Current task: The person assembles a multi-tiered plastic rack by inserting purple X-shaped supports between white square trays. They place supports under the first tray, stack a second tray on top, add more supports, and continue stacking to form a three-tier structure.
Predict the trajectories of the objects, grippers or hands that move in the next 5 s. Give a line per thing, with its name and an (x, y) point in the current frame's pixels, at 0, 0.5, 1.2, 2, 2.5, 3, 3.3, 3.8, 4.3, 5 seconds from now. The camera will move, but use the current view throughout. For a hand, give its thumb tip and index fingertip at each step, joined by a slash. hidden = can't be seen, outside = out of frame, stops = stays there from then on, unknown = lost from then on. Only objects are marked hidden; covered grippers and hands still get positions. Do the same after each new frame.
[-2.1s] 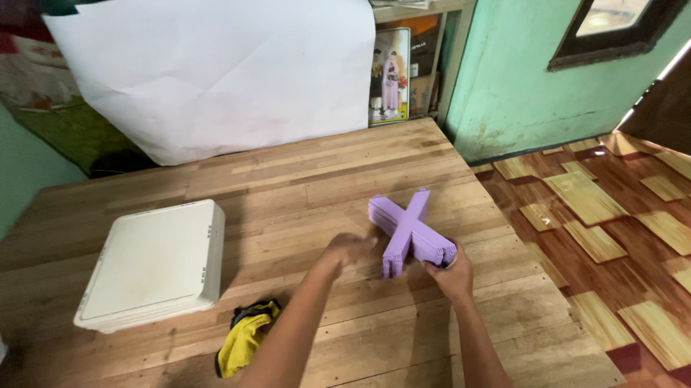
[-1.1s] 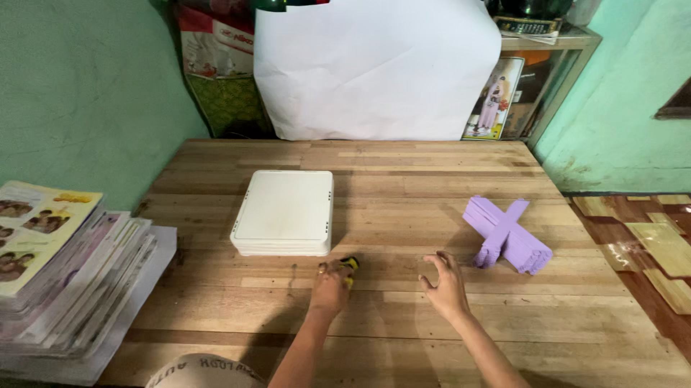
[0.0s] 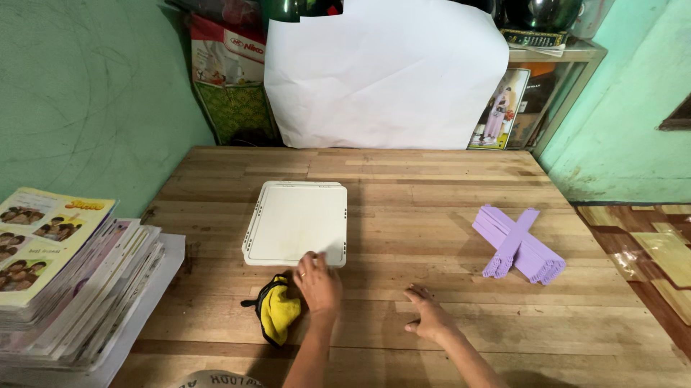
white square tray: (297, 223) (297, 224) (411, 253) (425, 250) (422, 242) stops
purple X-shaped support: hidden hidden hidden hidden hidden (522, 236) (521, 232) (524, 233) (490, 218) (419, 236)
left hand: (329, 270)/(320, 255) (318, 258)/(310, 256) (375, 272)/(372, 255) (401, 293)/(377, 262) (390, 280)/(371, 263) (385, 278)/(367, 263) (384, 281)/(366, 264) (386, 280)/(368, 264) (396, 276)/(393, 264) (401, 261)/(402, 256)
right hand: (407, 330)/(407, 290) (406, 329)/(407, 289) (475, 293)/(486, 282) (472, 297)/(484, 282) (472, 300)/(483, 279) (475, 299)/(481, 285) (519, 255)/(522, 256) (516, 259)/(517, 261) (476, 259)/(477, 255) (447, 265)/(452, 250)

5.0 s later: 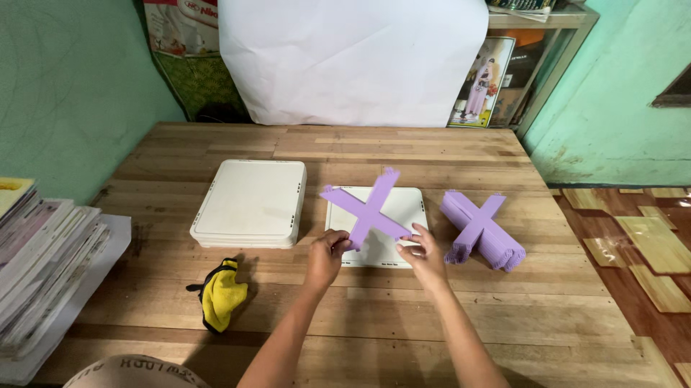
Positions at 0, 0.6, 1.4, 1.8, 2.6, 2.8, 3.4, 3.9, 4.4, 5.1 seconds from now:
purple X-shaped support: (368, 214) (371, 239) (368, 244) (369, 243) (370, 243) (369, 244) (365, 199) (365, 196) (372, 195) (361, 181)
left hand: (348, 241)/(348, 236) (341, 250)/(347, 244) (339, 255)/(342, 250) (340, 258)/(342, 254) (339, 264)/(340, 250) (341, 269)/(337, 248) (336, 248)/(329, 222) (363, 246)/(336, 212) (366, 239)/(340, 212) (361, 227)/(332, 198)
right hand: (397, 246)/(404, 229) (398, 259)/(397, 250) (395, 259)/(395, 248) (392, 258)/(391, 251) (391, 260)/(394, 250) (393, 258)/(395, 250) (369, 252)/(389, 210) (372, 246)/(395, 212) (379, 242)/(401, 216) (394, 231)/(400, 211)

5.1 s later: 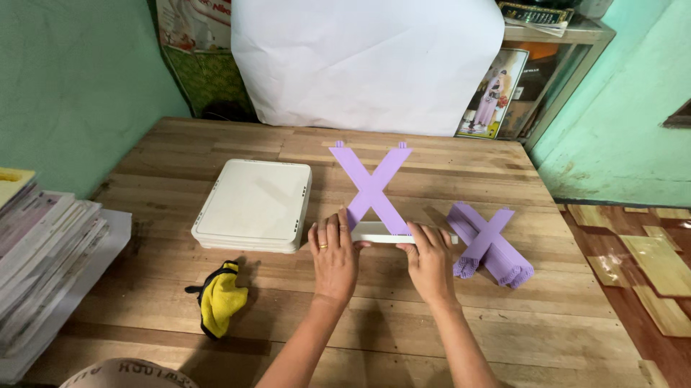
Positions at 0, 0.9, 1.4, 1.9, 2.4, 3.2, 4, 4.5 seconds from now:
purple X-shaped support: (370, 191) (373, 194) (371, 195) (376, 194) (374, 200) (374, 216) (348, 237) (335, 230)
left hand: (368, 238)/(340, 207) (391, 243)/(402, 221) (391, 243)/(403, 224) (343, 246)/(332, 216) (335, 249)/(334, 231) (328, 262)/(332, 243) (328, 255)/(325, 236) (366, 273)/(338, 251)
right hand: (402, 244)/(409, 224) (410, 247)/(412, 230) (410, 247)/(410, 231) (407, 245)/(414, 226) (394, 250)/(409, 230) (439, 250)/(436, 248) (412, 272)/(417, 267) (400, 279)/(406, 279)

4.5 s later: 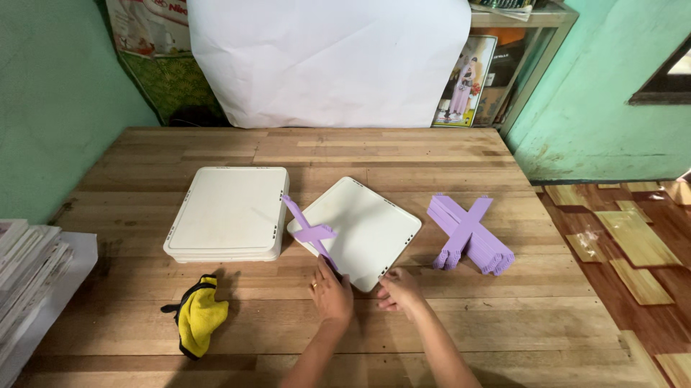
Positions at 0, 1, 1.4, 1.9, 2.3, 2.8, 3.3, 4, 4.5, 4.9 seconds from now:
purple X-shaped support: (312, 234) (313, 191) stops
purple X-shaped support: hidden (464, 222) (466, 224) (470, 223) (417, 202) (362, 219) (361, 239) (368, 248) stops
left hand: (347, 276)/(317, 255) (324, 270)/(310, 252) (326, 270)/(312, 254) (326, 271)/(312, 255) (345, 264)/(345, 255) (338, 262)/(342, 249) (327, 260)/(331, 255) (331, 264)/(336, 257) (327, 265)/(335, 258) (327, 269)/(335, 260)
right hand: (382, 279)/(388, 278) (404, 276)/(407, 261) (455, 245)/(467, 249) (463, 253)/(464, 254) (410, 252)/(411, 246) (390, 255)/(405, 244) (394, 266)/(392, 254) stops

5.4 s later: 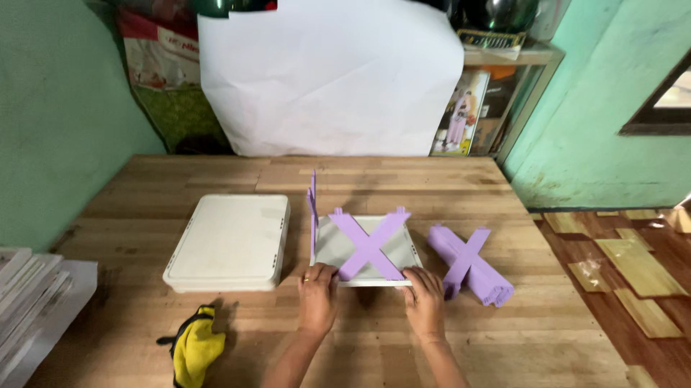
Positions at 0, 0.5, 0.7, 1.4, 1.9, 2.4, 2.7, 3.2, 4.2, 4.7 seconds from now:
white square tray: (366, 251) (380, 241) (378, 237) (379, 219) (380, 222) (382, 223) (377, 224) (377, 218) (380, 217) (371, 220)
purple X-shaped support: (313, 216) (323, 198) (325, 192) (325, 175) (324, 178) (323, 180) (325, 182) (329, 175) (330, 172) (324, 174)
purple X-shaped support: (368, 248) (376, 203) (379, 193) (379, 167) (377, 170) (377, 171) (378, 172) (379, 163) (383, 160) (377, 166)
left hand: (335, 278)/(337, 269) (351, 254)/(343, 226) (348, 243)/(343, 219) (363, 207)/(347, 188) (361, 207)/(346, 192) (366, 210)/(345, 192) (404, 223)/(406, 187) (403, 212)/(407, 184) (390, 206)/(385, 169) (350, 213)/(345, 191)
right hand: (403, 287)/(406, 269) (415, 256)/(421, 239) (398, 247)/(413, 221) (403, 215)/(414, 190) (401, 214)/(412, 194) (397, 218)/(412, 196) (412, 224)/(415, 196) (411, 210)/(415, 192) (416, 204)/(416, 189) (369, 207)/(392, 169)

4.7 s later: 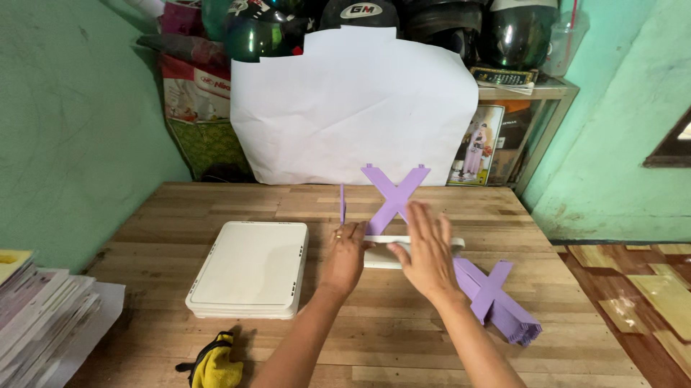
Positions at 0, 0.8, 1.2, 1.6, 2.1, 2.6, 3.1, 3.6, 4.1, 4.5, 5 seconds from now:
white square tray: (389, 251) (393, 257) (392, 258) (394, 278) (378, 282) (379, 285) (377, 284) (387, 279) (394, 281) stops
purple X-shaped support: (342, 205) (341, 212) (341, 212) (346, 222) (351, 222) (350, 228) (353, 226) (384, 219) (399, 222) stops
purple X-shaped support: (395, 198) (397, 207) (398, 208) (391, 236) (354, 283) (342, 294) (336, 289) (334, 259) stops
purple X-shaped support: hidden hidden hidden hidden hidden (487, 286) (487, 286) (491, 283) (495, 277) (446, 246) (401, 280)
left hand: (369, 244)/(363, 222) (356, 254)/(364, 234) (353, 256)/(361, 236) (348, 278)/(349, 256) (328, 301)/(327, 284) (328, 307)/(322, 285) (354, 312)/(324, 290) (340, 287)/(331, 266) (347, 282)/(333, 266) (378, 281)/(368, 259) (375, 311)/(378, 299)
right hand: (388, 239)/(410, 202) (381, 257)/(368, 228) (378, 262)/(367, 229) (448, 271)/(448, 281) (416, 314)/(413, 314) (407, 318)/(411, 321) (412, 317)/(414, 315) (503, 284)/(512, 277) (507, 297)/(511, 293) (450, 272)/(458, 260) (411, 302)/(417, 287)

